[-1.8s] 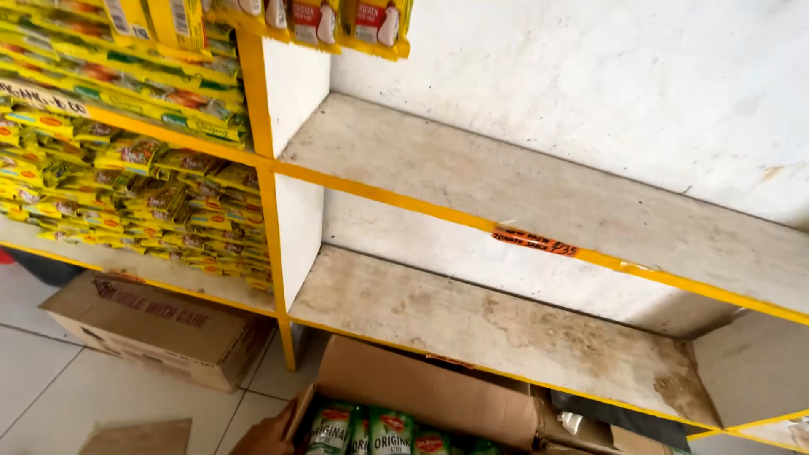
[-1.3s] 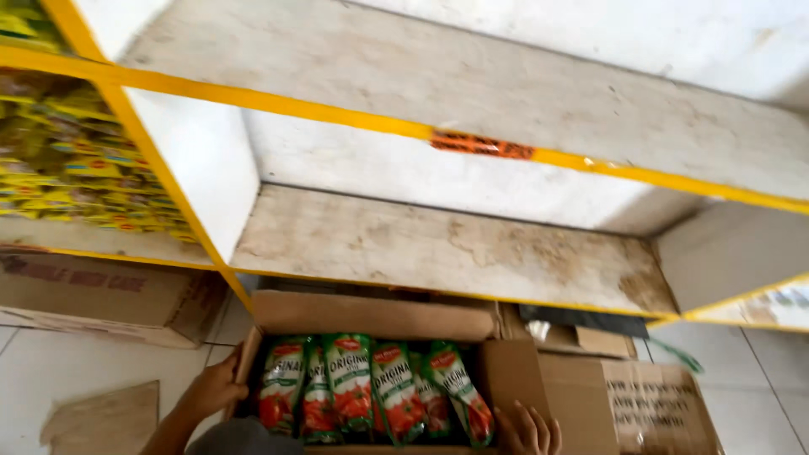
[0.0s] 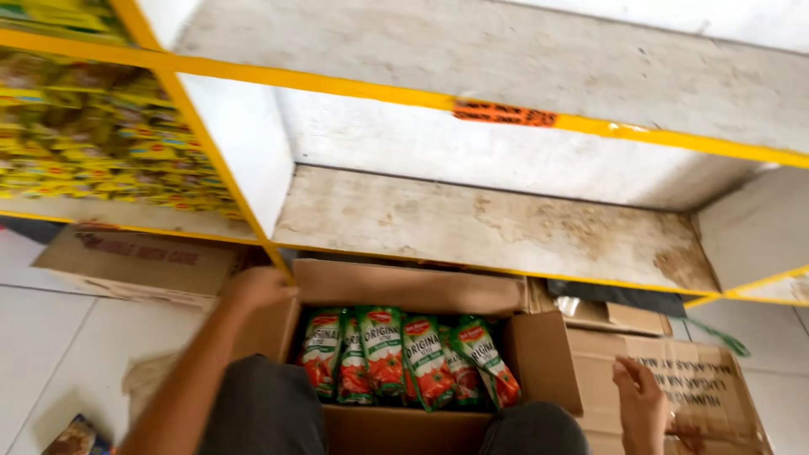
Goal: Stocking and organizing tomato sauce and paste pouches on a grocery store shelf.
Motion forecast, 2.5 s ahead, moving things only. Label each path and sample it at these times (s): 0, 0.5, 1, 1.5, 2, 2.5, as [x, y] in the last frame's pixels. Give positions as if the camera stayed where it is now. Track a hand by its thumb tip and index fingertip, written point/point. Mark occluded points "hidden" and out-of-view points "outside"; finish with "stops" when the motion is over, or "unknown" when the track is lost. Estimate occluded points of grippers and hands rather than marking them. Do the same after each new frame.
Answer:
open cardboard box: [404, 360] [384, 323] stops
green Del Monte tomato sauce pouch: [382, 350] [366, 333] [380, 326] [416, 315] stops
left hand: [296, 292]/[284, 286] [391, 350]/[365, 344] [405, 338]/[392, 323] [418, 328]/[416, 308] [411, 315]/[417, 316] [411, 315]/[417, 317]
right hand: [614, 367]/[613, 360] [393, 350]/[402, 335] [416, 322]/[419, 320] [432, 315]/[424, 309] stops

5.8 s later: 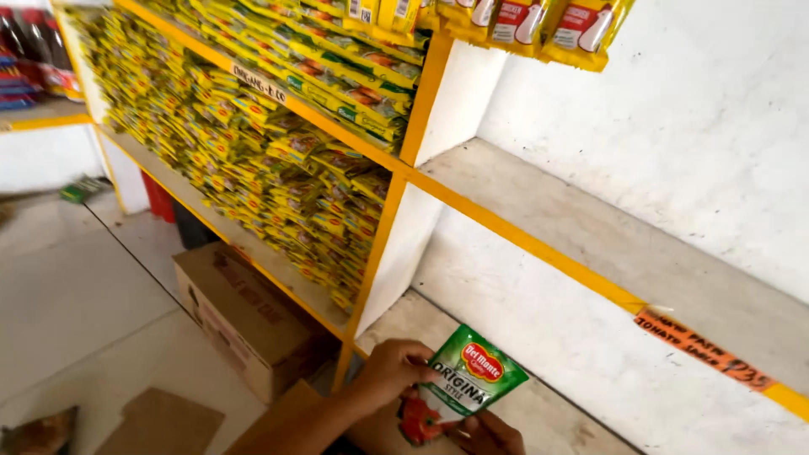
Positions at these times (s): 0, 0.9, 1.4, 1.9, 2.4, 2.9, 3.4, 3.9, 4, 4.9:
green Del Monte tomato sauce pouch: [458, 385] [463, 299] [452, 277] [460, 265] stops
green Del Monte tomato sauce pouch: hidden hidden hidden hidden outside outside outside [481, 390] [468, 377] [450, 317]
left hand: [439, 374]/[439, 367] [445, 330]/[443, 305] [439, 329]/[442, 304] [449, 332]/[454, 321] outside outside outside [473, 359]/[486, 368] [462, 341]/[476, 350] [448, 315]/[438, 299]

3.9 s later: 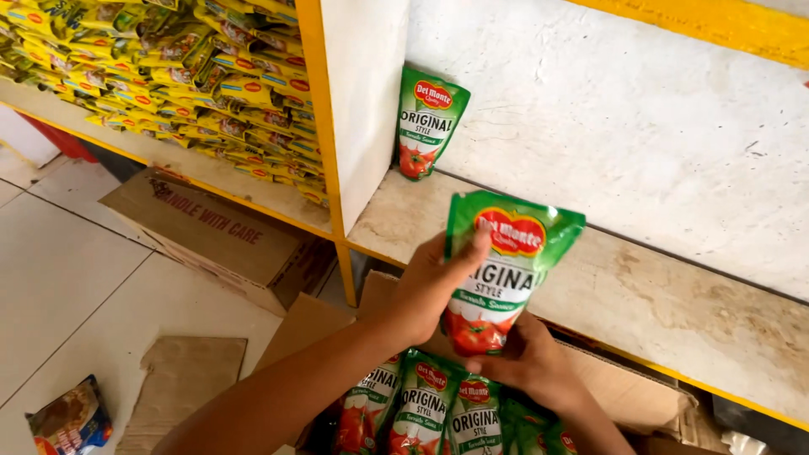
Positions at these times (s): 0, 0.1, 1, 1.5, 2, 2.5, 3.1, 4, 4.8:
green Del Monte tomato sauce pouch: [498, 276] [478, 265] [435, 193] [438, 161] [431, 155] [426, 153] [429, 134] stops
green Del Monte tomato sauce pouch: [422, 404] [422, 404] [422, 404] [422, 404] [422, 404] [422, 404] [436, 422] [474, 398] [418, 194]
left hand: [480, 241]/[498, 246] [460, 220]/[480, 226] [433, 192]/[417, 175] [435, 215]/[429, 200] [433, 228]/[414, 201] [438, 223]/[421, 199] [451, 397]/[427, 407] [493, 392]/[483, 369] [410, 190]/[418, 148]
right hand: [475, 367]/[477, 314] [456, 361]/[465, 305] [424, 238]/[439, 227] [438, 214]/[461, 189] [437, 218]/[444, 196] [450, 215]/[451, 192] [477, 375]/[474, 371] [532, 431]/[500, 358] [423, 251]/[443, 238]

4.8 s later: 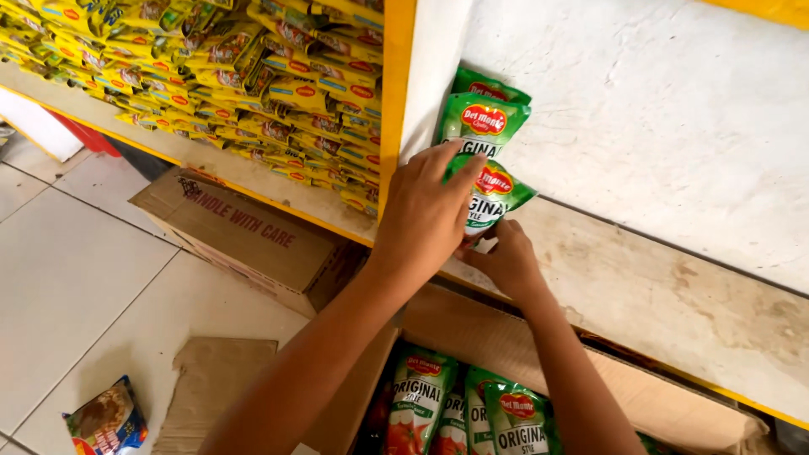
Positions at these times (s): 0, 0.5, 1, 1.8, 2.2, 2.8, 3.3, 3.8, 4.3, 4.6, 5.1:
green Del Monte tomato sauce pouch: [480, 202] [455, 172] [460, 156] stops
green Del Monte tomato sauce pouch: [416, 402] [416, 402] [416, 402] [423, 401] [426, 394] [442, 208] stops
green Del Monte tomato sauce pouch: [520, 426] [520, 426] [520, 426] [520, 426] [520, 426] [520, 426] [520, 426] [520, 426] [515, 437] outside [632, 343]
left hand: [463, 194]/[478, 150] [434, 240]/[439, 226] [458, 263]/[447, 248] [449, 407]/[422, 355] [453, 423]/[425, 365] [454, 273]/[444, 229] [437, 284]/[421, 240] [472, 321]/[466, 305] [506, 391]/[485, 378] [568, 454]/[560, 432] [628, 300]/[633, 288]
right hand: [460, 251]/[481, 238] [452, 222]/[465, 205] [476, 218]/[483, 214] [443, 382]/[440, 386] [440, 374]/[446, 382] [474, 209]/[485, 213] [444, 244]/[451, 227] [466, 254]/[480, 230] [524, 310]/[528, 296] [589, 337]/[585, 326] [768, 355]/[655, 304]

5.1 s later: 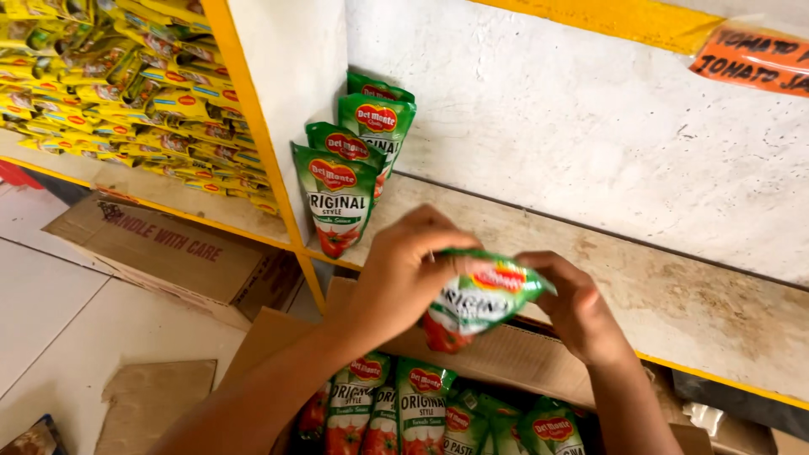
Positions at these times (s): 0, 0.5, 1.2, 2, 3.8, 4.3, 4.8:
green Del Monte tomato sauce pouch: [478, 300] [455, 207] [445, 152] [418, 132] stops
green Del Monte tomato sauce pouch: [423, 406] [423, 406] [423, 406] [413, 410] hidden hidden [478, 266]
left hand: [477, 263]/[480, 252] [435, 213]/[417, 177] [434, 208]/[433, 181] [417, 402]/[387, 400] unknown
right hand: [581, 295]/[512, 268] [448, 242]/[452, 227] [442, 186]/[456, 174] [458, 342]/[457, 332] unknown

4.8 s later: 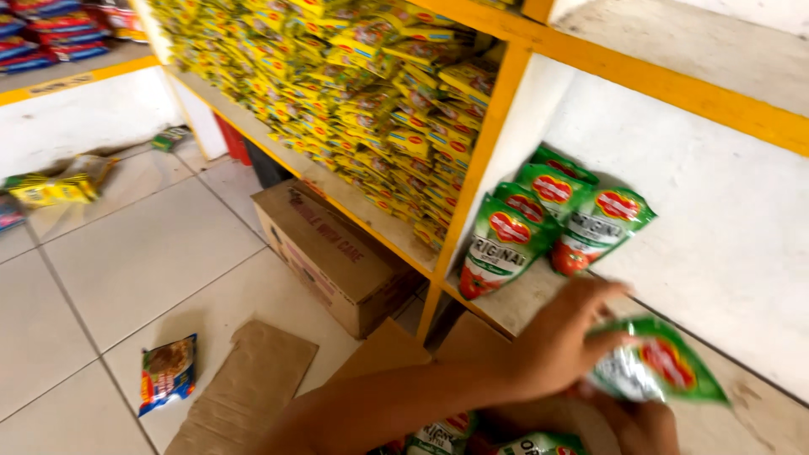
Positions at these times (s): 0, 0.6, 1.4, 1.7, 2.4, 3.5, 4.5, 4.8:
green Del Monte tomato sauce pouch: [645, 367] [597, 240] [624, 237] stops
green Del Monte tomato sauce pouch: hidden hidden outside outside outside [579, 292] [568, 265] [568, 265]
left hand: [631, 353]/[631, 313] [555, 310]/[559, 271] outside outside outside/[588, 450] [564, 338]/[549, 277] [571, 402]/[569, 377] outside
right hand: [588, 399]/[595, 383] [578, 277]/[589, 278] [642, 407]/[637, 397] outside [685, 438]/[673, 436] [569, 328]/[581, 311] [608, 363]/[620, 340] outside

